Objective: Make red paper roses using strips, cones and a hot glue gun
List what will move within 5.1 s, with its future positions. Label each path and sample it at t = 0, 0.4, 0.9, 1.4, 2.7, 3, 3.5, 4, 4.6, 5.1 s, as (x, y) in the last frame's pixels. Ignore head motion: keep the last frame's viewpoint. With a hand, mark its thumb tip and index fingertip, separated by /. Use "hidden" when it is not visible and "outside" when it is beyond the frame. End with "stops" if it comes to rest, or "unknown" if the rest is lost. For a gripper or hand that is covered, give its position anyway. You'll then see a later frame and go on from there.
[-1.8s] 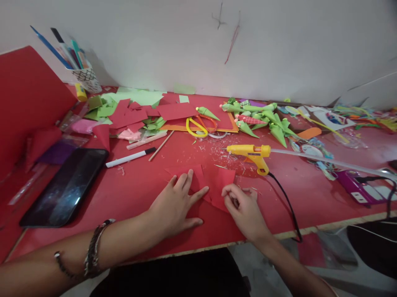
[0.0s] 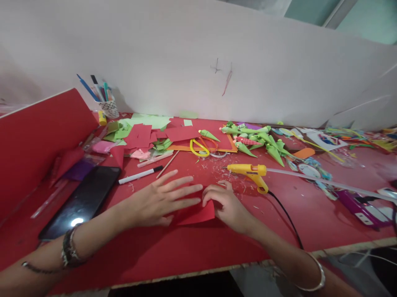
folded red paper square: (196, 211) (203, 220) (199, 205) (196, 205) (198, 202) (197, 203) (196, 203) (195, 201) (197, 202) (200, 201)
left hand: (173, 216)/(199, 200) (187, 220)/(190, 222) (186, 216)/(181, 220) (182, 208)/(174, 216) (188, 209)/(200, 200) (186, 215)/(202, 198) (177, 220)/(200, 197) stops
right hand: (210, 203)/(204, 208) (214, 215)/(209, 216) (212, 211)/(212, 217) (208, 203)/(214, 212) (213, 199)/(213, 204) (213, 199)/(213, 204) (212, 198)/(212, 201) (192, 223)/(178, 215) (217, 229)/(209, 214) (229, 219)/(223, 206)

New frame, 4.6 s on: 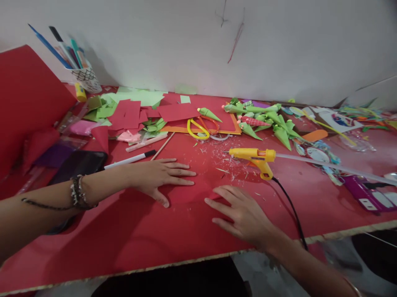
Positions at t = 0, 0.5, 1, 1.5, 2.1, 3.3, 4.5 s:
folded red paper square: (194, 190) (197, 188) (197, 188) (201, 181) (197, 183) (186, 196) (182, 206)
left hand: (169, 207)/(196, 184) (169, 207)/(196, 185) (183, 206)/(201, 179) (196, 193)/(198, 190) (191, 187)/(181, 195) (174, 199)/(168, 211) (175, 187)/(178, 190)
right hand: (214, 217)/(206, 201) (228, 207)/(222, 193) (208, 199)/(201, 179) (207, 182)/(199, 169) (196, 193)/(210, 205) (197, 193)/(196, 197) (194, 220)/(183, 184)

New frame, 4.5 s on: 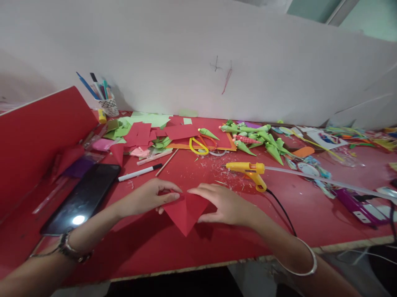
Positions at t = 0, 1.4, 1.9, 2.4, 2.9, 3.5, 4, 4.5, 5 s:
folded red paper square: (186, 211) (187, 188) (182, 184) (188, 189) (193, 188) (192, 179) (194, 180) stops
left hand: (180, 193)/(182, 198) (179, 182)/(182, 190) (177, 178)/(183, 185) (176, 181)/(183, 184) (177, 195)/(179, 168) (179, 187)/(175, 195) (183, 189)/(180, 185) (191, 186)/(188, 198) (191, 188)/(191, 198)
right hand: (196, 223)/(187, 192) (203, 193)/(192, 182) (203, 192)/(188, 182) (197, 205)/(194, 188) (206, 188)/(204, 189) (206, 183)/(208, 179) (199, 188)/(202, 196) (200, 187)/(201, 196) (199, 191)/(201, 194)

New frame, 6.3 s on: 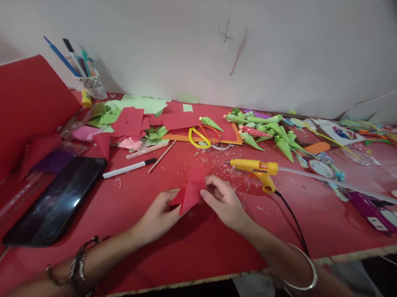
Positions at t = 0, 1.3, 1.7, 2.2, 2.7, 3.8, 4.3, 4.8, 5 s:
folded red paper square: (191, 191) (192, 191) (188, 208) (188, 208) (186, 203) (188, 194) (188, 196) (188, 199) (187, 203)
left hand: (194, 206)/(194, 213) (194, 199)/(192, 217) (196, 203)/(202, 223) (193, 200)/(189, 227) (180, 194)/(185, 202) (183, 195)/(182, 197) (184, 195)/(180, 198) (186, 198)/(181, 190) (189, 196)/(186, 179)
right hand: (200, 191)/(203, 192) (195, 196)/(196, 201) (191, 206)/(201, 220) (194, 203)/(207, 222) (195, 210)/(191, 200) (200, 198)/(202, 199) (204, 193)/(206, 190) (199, 196)/(201, 215) (198, 198)/(202, 220)

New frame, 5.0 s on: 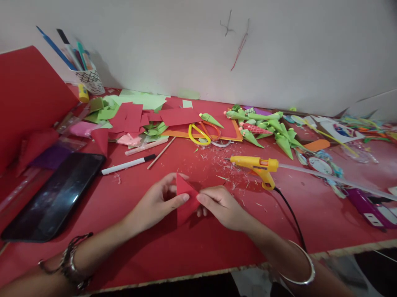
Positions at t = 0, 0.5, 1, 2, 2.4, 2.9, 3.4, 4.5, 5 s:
folded red paper square: (187, 199) (185, 201) (184, 199) (185, 192) (185, 196) (196, 201) (194, 197) (185, 220) (189, 197)
left hand: (189, 193)/(186, 176) (188, 194)/(187, 207) (185, 187)/(184, 209) (190, 199)/(184, 215) (191, 200)/(184, 210) (191, 198)/(184, 215) (192, 202)/(185, 216) (188, 200)/(178, 218) (192, 199)/(182, 218)
right hand: (197, 194)/(202, 215) (195, 199)/(197, 208) (197, 204)/(191, 202) (195, 198)/(194, 197) (193, 204)/(199, 211) (199, 188)/(201, 192) (194, 195)/(203, 211) (188, 216)/(201, 224) (194, 195)/(201, 212)

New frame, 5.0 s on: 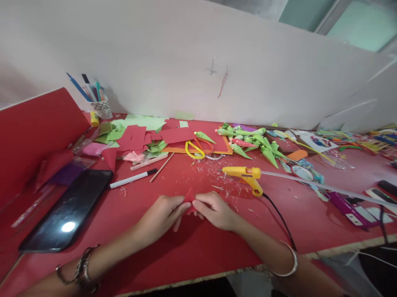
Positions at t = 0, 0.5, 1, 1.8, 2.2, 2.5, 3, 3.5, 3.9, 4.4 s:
folded red paper square: (189, 205) (188, 213) (166, 197) (145, 179) (147, 189) stops
red paper sheet: (178, 134) (178, 134) (178, 134) (172, 135) (190, 189) (198, 210) (196, 212) (193, 213) stops
left hand: (191, 205)/(183, 223) (182, 209)/(169, 226) (158, 192)/(139, 212) (147, 183)/(145, 171) (157, 190)/(158, 181) (182, 218)/(192, 196) (189, 220)/(192, 189) (191, 225)/(192, 188) (191, 228)/(192, 188) (191, 232)/(191, 188)
right hand: (193, 201)/(199, 217) (191, 201)/(200, 221) (172, 170)/(175, 181) (174, 136)/(174, 136) (204, 207)/(202, 209) (219, 225)/(215, 228) (193, 204)/(197, 206) (192, 201)/(196, 203) (191, 199)/(195, 200) (190, 197)/(195, 199)

